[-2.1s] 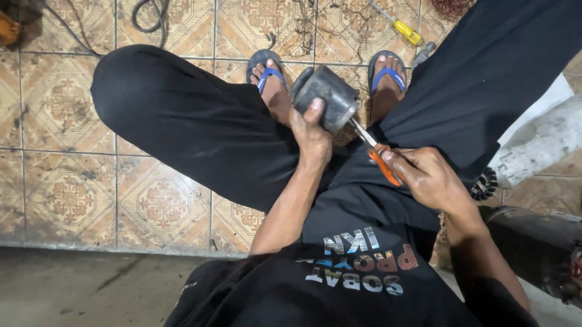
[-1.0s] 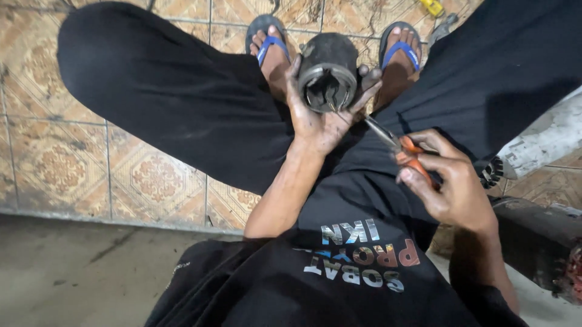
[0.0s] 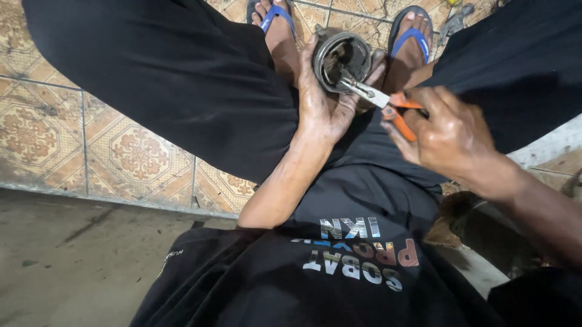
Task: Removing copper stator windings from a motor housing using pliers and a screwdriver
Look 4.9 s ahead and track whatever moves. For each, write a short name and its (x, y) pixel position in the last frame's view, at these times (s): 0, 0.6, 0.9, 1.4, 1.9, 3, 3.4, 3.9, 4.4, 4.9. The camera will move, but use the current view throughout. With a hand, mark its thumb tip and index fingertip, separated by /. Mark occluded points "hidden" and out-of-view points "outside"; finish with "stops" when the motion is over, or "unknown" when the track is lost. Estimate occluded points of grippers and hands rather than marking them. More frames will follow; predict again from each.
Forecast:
dark cylindrical motor housing: (342, 60) (351, 50) (347, 47) (348, 49) (346, 52) (359, 55) (352, 53) (369, 47) (355, 62) (359, 59)
orange-handled needle-nose pliers: (387, 104) (389, 102) (378, 114) (382, 107) (377, 113) (392, 113) (384, 113) (399, 109) (391, 111) (388, 102)
left hand: (313, 40)/(351, 34) (324, 31)/(348, 23) (323, 33)/(353, 25) (330, 28)/(344, 31) (333, 26)/(348, 39) (345, 36)/(355, 37) (349, 40)/(338, 26) (354, 30)/(384, 24) (338, 47)/(364, 42) (326, 29)/(343, 11)
right hand: (392, 128)/(410, 112) (396, 129)/(398, 132) (398, 129)/(403, 149) (402, 107)/(374, 114) (374, 129)/(382, 128) (387, 129)/(398, 144) (373, 128)/(388, 139) (406, 95)/(405, 123) (386, 128)/(396, 145) (377, 129)/(386, 132)

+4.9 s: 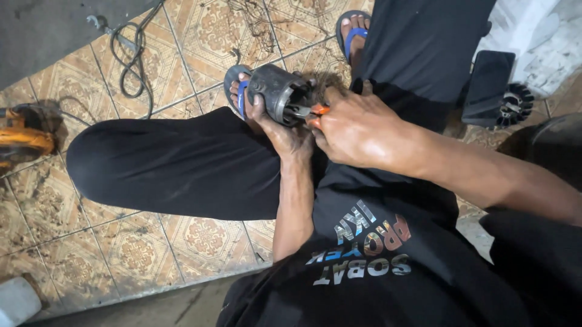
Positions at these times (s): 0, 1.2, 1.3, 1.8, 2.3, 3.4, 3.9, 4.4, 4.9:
dark cylindrical motor housing: (280, 94) (287, 93) (286, 93) (283, 118) (296, 119) (263, 61) (260, 68) (265, 57) (246, 66)
orange-handled needle-nose pliers: (315, 112) (319, 129) (317, 129) (341, 131) (348, 75) (298, 110) (296, 105) (299, 97) (304, 108)
left hand: (238, 94)/(251, 73) (281, 89)/(295, 77) (281, 89)/(295, 77) (321, 132)/(267, 97) (348, 140)/(270, 113) (239, 67)/(255, 42) (224, 70)/(251, 28) (234, 52)/(255, 29) (210, 69)/(238, 32)
right hand: (315, 137)/(334, 133) (319, 117)/(329, 139) (313, 110)/(328, 136) (322, 137)/(331, 123) (320, 138)/(350, 118) (307, 92)/(310, 111) (301, 92)/(289, 110) (301, 114)/(310, 103) (320, 104)/(297, 114)

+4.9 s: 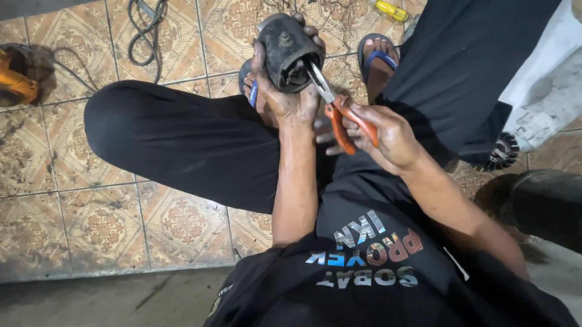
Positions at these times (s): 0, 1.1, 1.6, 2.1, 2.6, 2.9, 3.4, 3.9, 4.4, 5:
dark cylindrical motor housing: (291, 53) (298, 46) (296, 56) (296, 60) (301, 60) (304, 56) (315, 56) (300, 56) (310, 58) (314, 61)
orange-handled needle-nose pliers: (336, 106) (332, 108) (327, 91) (355, 101) (346, 100) (341, 107) (346, 97) (347, 95) (340, 74) (383, 36)
left hand: (256, 47)/(292, 18) (273, 39)/(288, 17) (266, 51)/(283, 36) (264, 55)/(285, 33) (269, 53)/(304, 27) (276, 55)/(318, 24) (285, 49)/(319, 29) (271, 51)/(301, 22) (284, 52)/(316, 34) (355, 61)/(276, 45)
right hand: (355, 106)/(327, 111) (337, 123)/(331, 127) (343, 90)/(322, 104) (362, 115)/(358, 104) (352, 103)/(366, 123) (357, 100)/(336, 118) (359, 89)/(376, 112) (355, 103)/(351, 110) (340, 77)/(357, 105) (355, 73)/(377, 75)

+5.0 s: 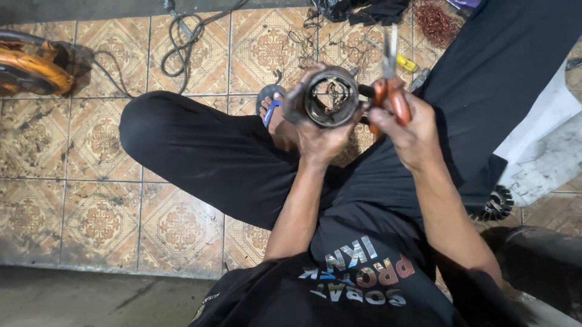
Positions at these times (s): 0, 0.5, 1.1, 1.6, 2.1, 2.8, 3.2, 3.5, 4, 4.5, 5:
dark cylindrical motor housing: (327, 96) (338, 87) (317, 86) (321, 89) (326, 88) (319, 88) (315, 91) stops
orange-handled needle-nose pliers: (388, 84) (388, 52) (338, 139) (342, 126) (352, 143) (337, 145) (365, 147) (358, 140) (352, 136) (356, 124) (344, 142)
left hand: (363, 101)/(297, 78) (297, 67)/(341, 72) (300, 77)/(305, 76) (310, 78)/(307, 77) (315, 72)/(309, 72) (304, 78)/(320, 71) (298, 82)/(304, 76) (287, 80)/(302, 75) (287, 83)/(293, 78) (296, 78)/(308, 74) (288, 80)/(298, 74)
right hand: (361, 111)/(380, 115) (347, 97)/(366, 72) (352, 141)/(350, 144) (347, 116)/(346, 133) (353, 148)/(354, 175) (334, 158)/(338, 151) (368, 157)/(371, 165) (359, 153)/(357, 141) (355, 150)/(358, 139) (364, 129)/(354, 134) (363, 142)/(348, 143)

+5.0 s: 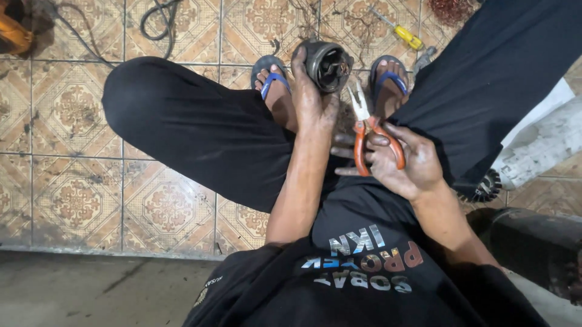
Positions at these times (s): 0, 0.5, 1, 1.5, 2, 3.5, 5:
dark cylindrical motor housing: (324, 66) (330, 63) (337, 62) (338, 58) (334, 53) (328, 63) (338, 66)
orange-handled needle-nose pliers: (367, 124) (367, 108) (363, 102) (361, 111) (368, 122) (366, 116) (381, 100)
left hand: (300, 52)/(309, 45) (315, 49)/(320, 41) (322, 53)/(325, 44) (323, 32)/(343, 36) (309, 35)/(320, 31) (307, 48)/(312, 45) (320, 45)/(334, 37)
right hand: (388, 125)/(372, 126) (389, 102)/(389, 125) (373, 100)/(364, 115) (371, 117)/(352, 120) (376, 134)/(360, 124) (390, 116)/(372, 114) (401, 105)/(377, 107)

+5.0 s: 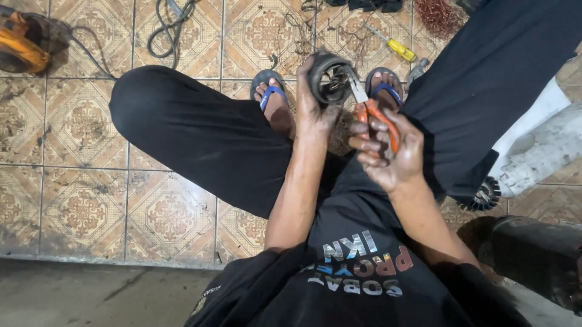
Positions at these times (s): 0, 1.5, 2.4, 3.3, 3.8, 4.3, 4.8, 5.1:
dark cylindrical motor housing: (330, 78) (347, 86) (323, 78) (337, 77) (329, 76) (323, 77) (321, 79) (326, 79)
orange-handled needle-nose pliers: (367, 108) (401, 38) (360, 122) (347, 108) (349, 126) (347, 133) (350, 128) (346, 117)
left hand: (311, 59)/(325, 51) (333, 63)/(351, 62) (291, 60)/(321, 58) (312, 62)/(339, 61) (299, 52)/(332, 53) (294, 56)/(327, 57) (291, 58)/(329, 58) (298, 58)/(331, 57)
right hand: (386, 112)/(364, 115) (391, 53)/(382, 48) (376, 118)/(362, 124) (357, 94)/(340, 110) (358, 132)/(355, 155) (354, 141)/(338, 147) (370, 130)/(350, 136) (359, 110)/(339, 116)

